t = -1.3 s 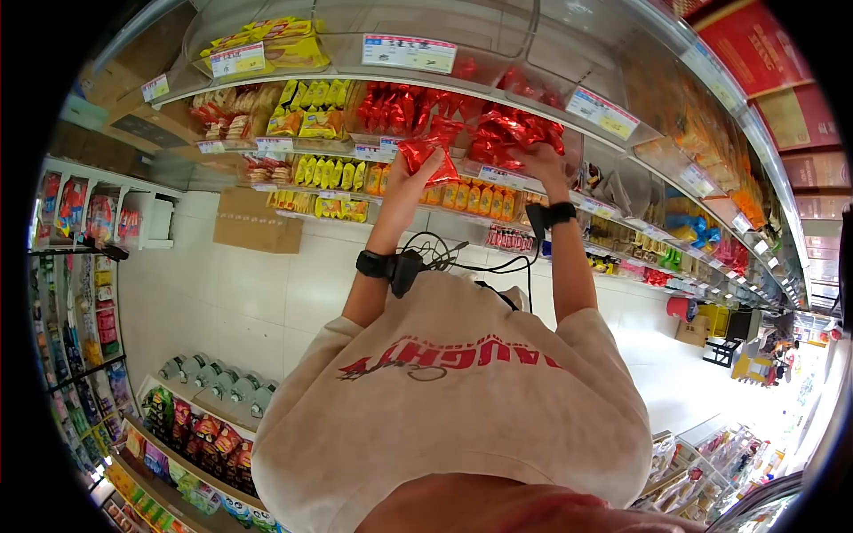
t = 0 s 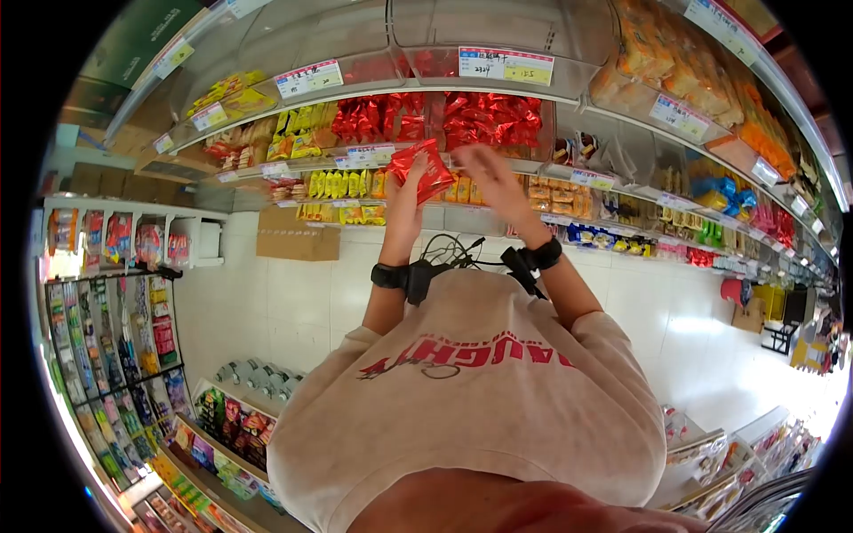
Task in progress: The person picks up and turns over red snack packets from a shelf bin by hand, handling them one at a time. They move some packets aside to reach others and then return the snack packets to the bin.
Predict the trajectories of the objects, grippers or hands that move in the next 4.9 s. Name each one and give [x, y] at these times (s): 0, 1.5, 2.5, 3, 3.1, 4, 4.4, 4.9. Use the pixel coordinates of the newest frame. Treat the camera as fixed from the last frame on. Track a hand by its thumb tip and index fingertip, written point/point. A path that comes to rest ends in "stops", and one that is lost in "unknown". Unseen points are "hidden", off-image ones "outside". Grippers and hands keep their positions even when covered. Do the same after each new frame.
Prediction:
red foil snack packet: hidden [423, 127] [396, 118] hidden hidden hidden hidden hidden
left hand: [420, 158]/[421, 150] [417, 131]/[428, 132] [373, 134]/[386, 129] [379, 135]/[387, 124] [378, 134]/[386, 124] [388, 133]/[398, 113] [386, 128]/[390, 114] [388, 129]/[390, 109]
right hand: [461, 162]/[461, 156] [416, 137]/[439, 123] [391, 134]/[410, 111] [393, 129]/[407, 98] [393, 130]/[406, 100] [386, 135]/[400, 120] [383, 126]/[392, 116] [380, 129]/[390, 126]

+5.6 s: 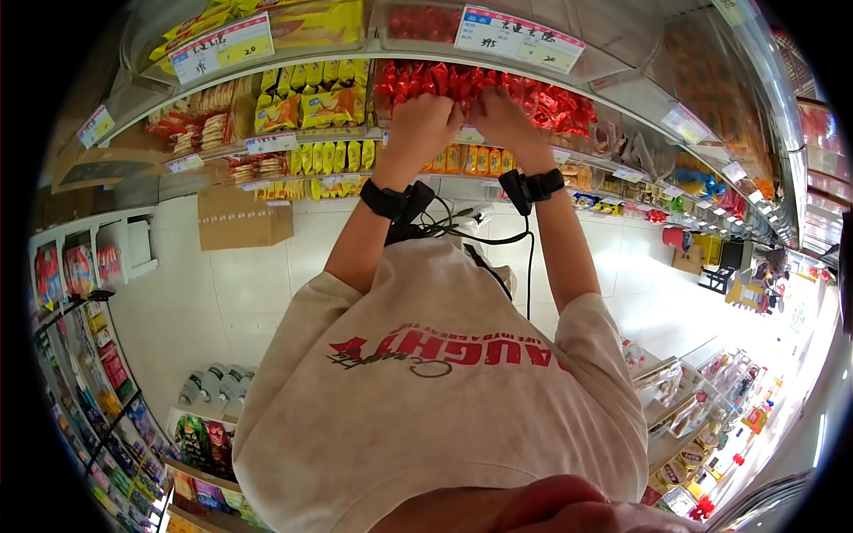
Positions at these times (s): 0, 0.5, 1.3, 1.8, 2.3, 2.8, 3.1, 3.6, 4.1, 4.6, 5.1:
red foil snack packet: hidden hidden hidden hidden [542, 105] [576, 159] [563, 164] [544, 173] [555, 153] [483, 108] [418, 102]
left hand: [462, 108]/[445, 118] [448, 109]/[429, 113] [447, 110]/[434, 117] [456, 107]/[444, 109] [551, 130]/[542, 123] [574, 148]/[562, 158] [565, 148]/[558, 149] [548, 163]/[541, 154] [548, 136]/[541, 124] [473, 128]/[451, 102] [424, 135]/[413, 114]
right hand: [470, 99]/[481, 105] [454, 102]/[467, 114] [468, 114]/[471, 117] [583, 141]/[578, 131] [554, 89]/[548, 86] [593, 177]/[581, 173] [579, 124]/[573, 111] [570, 122]/[564, 106] [572, 165]/[567, 135] [507, 132]/[505, 94] [414, 112]/[407, 89]

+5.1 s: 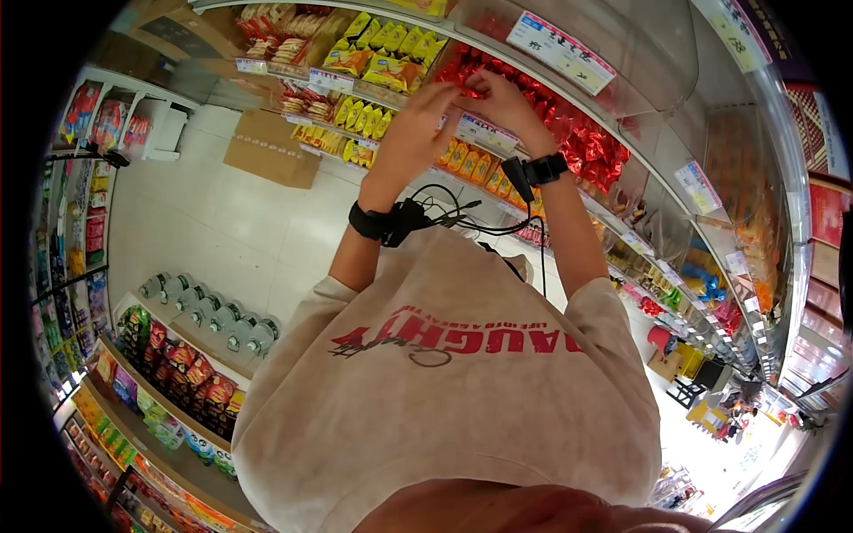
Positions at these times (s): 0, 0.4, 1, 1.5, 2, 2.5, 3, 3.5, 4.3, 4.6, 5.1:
red foil snack packet: [468, 91] [474, 107] hidden hidden hidden hidden hidden hidden hidden hidden hidden
red foil snack packet: hidden hidden hidden hidden hidden hidden hidden [587, 158] [595, 155] [565, 152] [528, 108]
left hand: [460, 113]/[458, 93] [471, 123]/[461, 103] [469, 112]/[458, 108] [494, 119]/[480, 106] [502, 117]/[476, 106] [550, 129]/[538, 127] [557, 150]/[548, 144] [579, 179]/[570, 166] [583, 172]/[584, 146] [561, 148]/[552, 132] [514, 109]/[507, 99]
right hand: [461, 102]/[464, 82] [481, 123]/[482, 98] [484, 128]/[483, 102] [614, 168]/[612, 160] [569, 148]/[577, 145] [571, 151]/[572, 152] [572, 141]/[562, 144] [590, 165]/[599, 147] [614, 168]/[611, 150] [566, 167]/[580, 139] [529, 133]/[549, 102]

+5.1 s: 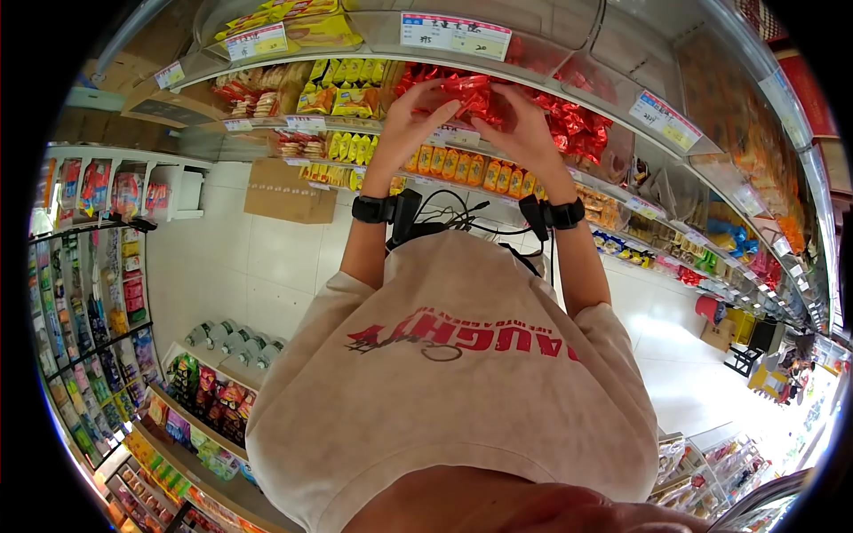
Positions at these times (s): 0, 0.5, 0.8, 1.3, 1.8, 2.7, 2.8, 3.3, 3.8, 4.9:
red foil snack packet: [468, 97] [444, 104] [440, 108] hidden hidden hidden hidden hidden hidden hidden
red foil snack packet: hidden hidden hidden hidden hidden [592, 144] [597, 148] [508, 122] [456, 135] [503, 173]
left hand: [452, 102]/[448, 96] [419, 116]/[419, 104] [418, 118]/[418, 107] [450, 128]/[453, 113] [474, 127]/[471, 122] [544, 150]/[549, 138] [553, 157]/[552, 146] [510, 120]/[505, 119] [440, 116]/[445, 118] [513, 172]/[509, 158]
right hand: [475, 121]/[488, 85] [454, 118]/[457, 97] [450, 118]/[462, 100] [460, 135]/[458, 107] [595, 156]/[592, 143] [591, 135]/[609, 128] [596, 139]/[609, 130] [572, 135]/[569, 123] [534, 141]/[532, 109] [516, 178]/[523, 141]

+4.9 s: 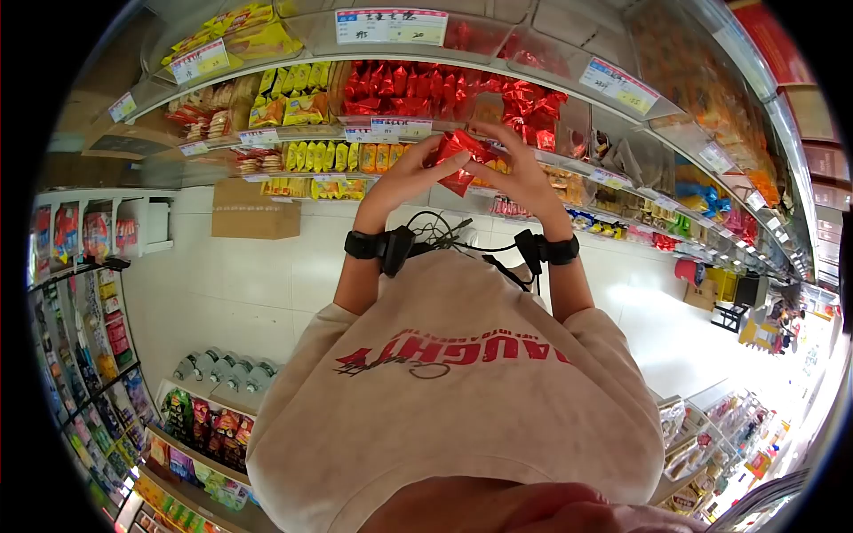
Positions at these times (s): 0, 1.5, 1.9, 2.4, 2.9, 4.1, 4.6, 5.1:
red foil snack packet: [457, 160] [423, 101] stops
left hand: [467, 157]/[462, 145] [428, 128]/[408, 108] [423, 129]/[400, 119] [421, 132]/[402, 104] stops
right hand: [471, 163]/[474, 125] [436, 109]/[426, 73] [451, 110]/[441, 93] [436, 111]/[423, 93] [441, 111]/[428, 95] [445, 99]/[434, 89] [451, 101]/[446, 98] [444, 103]/[441, 96]

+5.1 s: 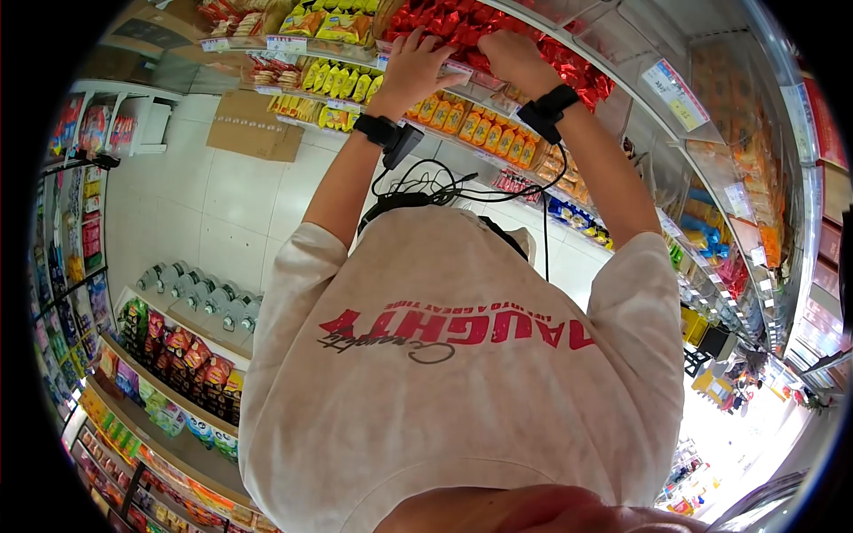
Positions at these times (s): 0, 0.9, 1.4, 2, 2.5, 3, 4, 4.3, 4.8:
red foil snack packet: hidden hidden hidden hidden [572, 120] [506, 131] [534, 92] [549, 96] [540, 115]
red foil snack packet: hidden hidden hidden hidden hidden hidden [580, 90] [601, 105] [588, 134]
left hand: [461, 76]/[448, 47] [450, 76]/[437, 42] [438, 75]/[441, 40] [459, 60]/[442, 28] [465, 81]/[467, 73] [505, 113]/[507, 87] [558, 77]/[560, 79] [564, 65]/[571, 84] [545, 71]/[556, 98]
right hand: [489, 58]/[489, 52] [455, 67]/[476, 71] [447, 75]/[457, 61] [551, 95]/[552, 77] [571, 126]/[574, 112] [527, 140]/[532, 126] [591, 91]/[595, 80] [612, 124]/[607, 108] [603, 143]/[599, 121]

